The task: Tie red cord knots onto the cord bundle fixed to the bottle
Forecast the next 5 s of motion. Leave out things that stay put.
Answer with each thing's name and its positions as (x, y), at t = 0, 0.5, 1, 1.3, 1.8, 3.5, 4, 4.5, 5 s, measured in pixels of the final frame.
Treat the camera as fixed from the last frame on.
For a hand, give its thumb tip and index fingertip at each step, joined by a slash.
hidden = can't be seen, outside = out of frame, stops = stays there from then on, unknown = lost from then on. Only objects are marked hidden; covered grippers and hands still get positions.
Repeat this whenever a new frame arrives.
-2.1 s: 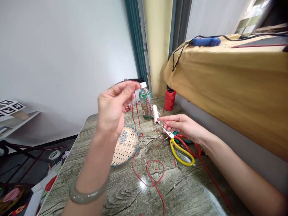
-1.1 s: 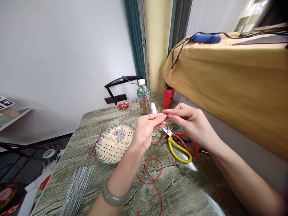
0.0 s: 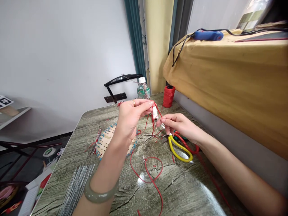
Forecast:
red cord: (155, 109) (163, 109) (147, 108) (154, 115) (155, 123) (154, 139) stops
left hand: (154, 102)/(155, 102) (163, 107)/(163, 108) (141, 98)/(142, 98) (154, 111)/(154, 110) (155, 117)/(155, 117) (141, 102)/(146, 100) (145, 117)/(145, 114) unknown
right hand: (161, 120)/(157, 125) (158, 123)/(156, 120) (163, 131)/(163, 138) (165, 117)/(155, 110) (162, 121)/(157, 125) unknown

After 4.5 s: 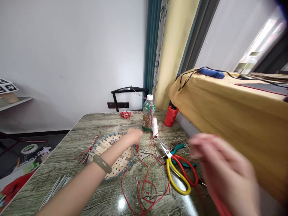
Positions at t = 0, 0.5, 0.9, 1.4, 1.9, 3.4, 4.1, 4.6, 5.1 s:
right hand: (159, 140)/(157, 135) (150, 141)/(148, 141) (155, 129)/(154, 132) (159, 118)/(157, 118) (154, 120)/(153, 120) (156, 123)/(153, 124) (155, 120)/(156, 121) (154, 121)/(151, 121) (155, 123)/(153, 122)

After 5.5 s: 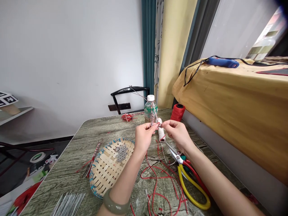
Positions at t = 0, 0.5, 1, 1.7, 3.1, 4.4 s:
red and white cord bundle: (155, 116) (155, 116) (155, 116) (158, 117) (165, 122) (156, 110)
left hand: (158, 124)/(159, 125) (157, 120)/(159, 122) (155, 124)/(157, 124) (165, 136)/(165, 140) (158, 115)/(166, 114) (153, 107)/(157, 108)
right hand: (162, 124)/(162, 127) (163, 125)/(162, 122) (161, 125)/(159, 129) (160, 126)/(158, 131) (167, 124)/(168, 130) (155, 113)/(157, 107)

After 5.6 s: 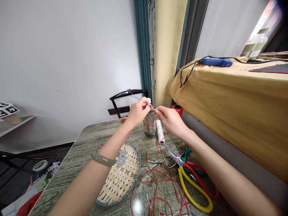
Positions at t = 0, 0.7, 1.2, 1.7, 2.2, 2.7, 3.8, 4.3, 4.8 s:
red and white cord bundle: (152, 109) (150, 111) (152, 121) (153, 118) (154, 108) (156, 110) (152, 105) (152, 109) (152, 109)
left hand: (149, 106)/(151, 106) (147, 106)/(147, 106) (145, 119)/(146, 127) (149, 118)/(153, 119) (152, 104)/(155, 99) (157, 112)/(157, 110) (153, 109)/(151, 109) (153, 109)/(153, 108) (153, 109)/(154, 109)
right hand: (156, 111)/(157, 117) (153, 114)/(154, 120) (155, 129)/(157, 134) (156, 127)/(157, 131) (159, 111)/(159, 114) (159, 103)/(159, 111) (154, 111)/(152, 111) stops

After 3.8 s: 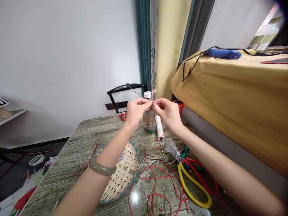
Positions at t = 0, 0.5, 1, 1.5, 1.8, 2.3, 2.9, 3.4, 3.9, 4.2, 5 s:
red cord: (162, 170) (162, 170) (162, 170) (162, 170) (162, 170) (162, 170) (162, 170) (162, 170) (162, 170) (163, 174) (166, 165)
red and white cord bundle: (153, 100) (153, 103) (153, 103) (155, 101) (156, 101) (154, 105) (155, 115) (156, 114) (154, 117) (152, 116) (151, 115)
left hand: (153, 103)/(151, 103) (153, 103)/(154, 102) (154, 104)/(154, 103) (155, 106)/(155, 105) (156, 105)/(155, 105) (152, 106)/(153, 99) (157, 120)/(155, 121) (162, 123)/(162, 124) (157, 123)/(158, 124) (155, 122)/(155, 123) (153, 123)/(153, 123)
right hand: (155, 105)/(152, 106) (156, 103)/(154, 103) (156, 103)/(153, 105) (162, 97)/(160, 101) (163, 97)/(160, 100) (151, 112)/(152, 114) (156, 115)/(155, 121) (154, 109)/(155, 116) (158, 169)/(158, 165) (163, 167)/(163, 168) (166, 151)/(166, 152)

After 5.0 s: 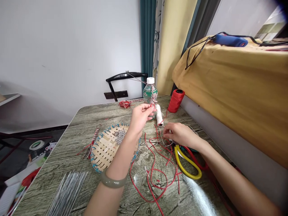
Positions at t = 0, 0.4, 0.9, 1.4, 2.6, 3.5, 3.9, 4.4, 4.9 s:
red cord: (164, 147) (160, 153) (156, 144) (159, 128) (157, 127) (162, 123) (158, 122) (156, 124) (164, 119)
left hand: (155, 107)/(155, 108) (156, 107)/(156, 109) (156, 108)/(155, 109) (159, 109)/(156, 108) (160, 108)/(157, 107) (166, 112)/(160, 107) (165, 112)/(159, 107) (163, 111)/(157, 107) (162, 108)/(160, 107)
right hand: (165, 135)/(165, 136) (153, 140)/(154, 138) (158, 126)/(158, 130) (158, 109)/(160, 113) (162, 109)/(159, 109) (168, 100)/(166, 99) (163, 103)/(160, 103) (162, 103)/(159, 103) (173, 97)/(170, 99)

